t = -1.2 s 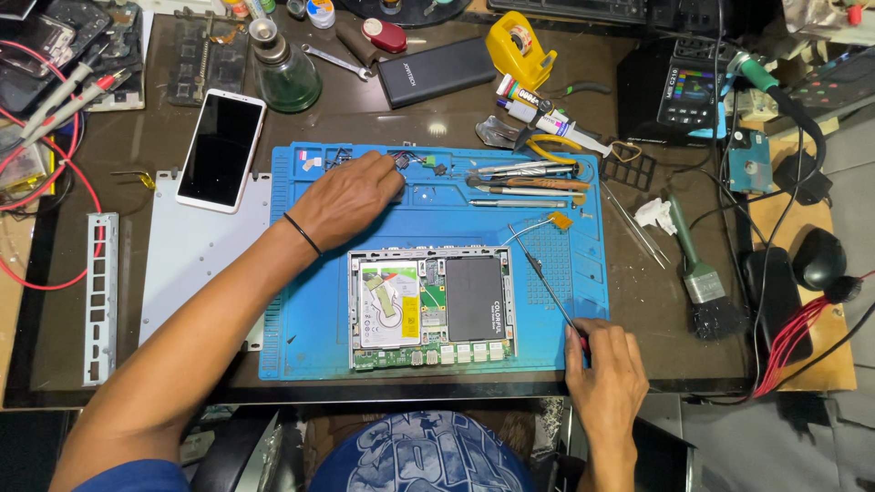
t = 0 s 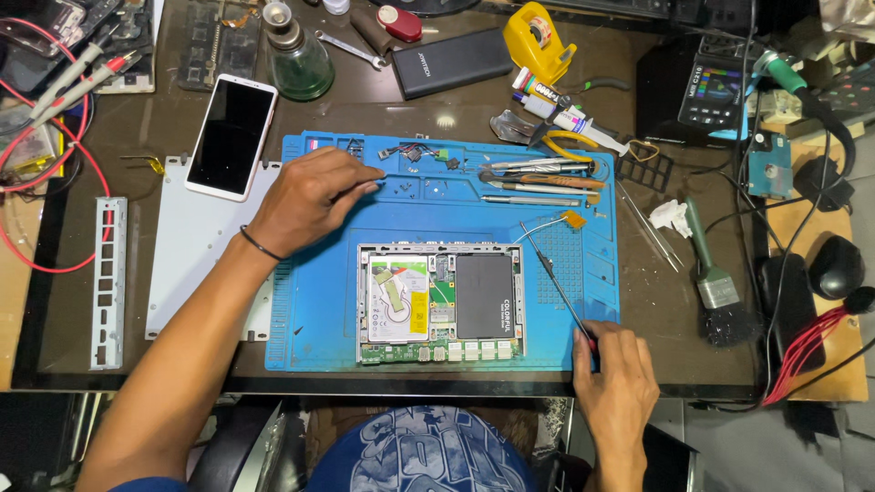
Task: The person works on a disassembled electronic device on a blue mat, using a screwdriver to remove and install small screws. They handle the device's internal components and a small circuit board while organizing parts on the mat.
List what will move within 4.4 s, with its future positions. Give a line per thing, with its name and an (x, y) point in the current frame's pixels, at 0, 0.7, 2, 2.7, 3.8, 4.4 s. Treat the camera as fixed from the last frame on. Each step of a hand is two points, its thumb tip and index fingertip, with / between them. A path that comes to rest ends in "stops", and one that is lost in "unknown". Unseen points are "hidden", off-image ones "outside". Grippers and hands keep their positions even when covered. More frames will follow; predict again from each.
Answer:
open silver mini PC with drives and circuit board: (440, 303) (443, 304) (459, 304) (460, 307) (442, 325) (442, 310)
screwdriver with red and black handle: (574, 316) (585, 406) stops
left hand: (375, 187)/(384, 174) (370, 284)/(358, 252) (348, 325)/(339, 286) (353, 335)/(339, 284) (363, 300)/(360, 253) (343, 284)/(353, 248)
right hand: (579, 334)/(587, 332) (531, 310)/(523, 282) (541, 337)/(548, 320) (546, 337)/(559, 301) (536, 306)/(526, 275) (531, 283)/(515, 272)

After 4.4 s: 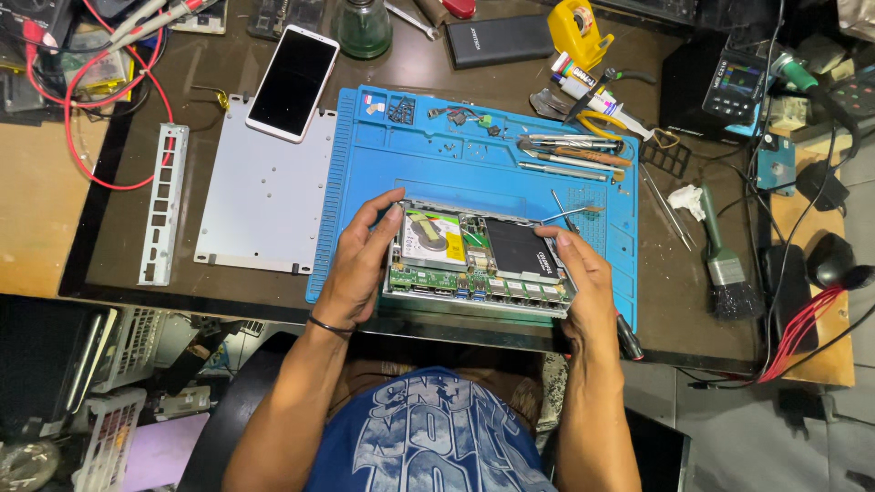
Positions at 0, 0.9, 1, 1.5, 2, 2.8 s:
left hand: (398, 213)/(403, 189) (390, 196)/(398, 188) (392, 199)/(400, 187) (393, 222)/(391, 196) (414, 223)/(396, 185) (411, 225)/(400, 187)
right hand: (562, 238)/(546, 229) (563, 212)/(541, 219) (561, 214)/(541, 218) (555, 236)/(543, 229) (541, 235)/(547, 229) (555, 225)/(554, 229)

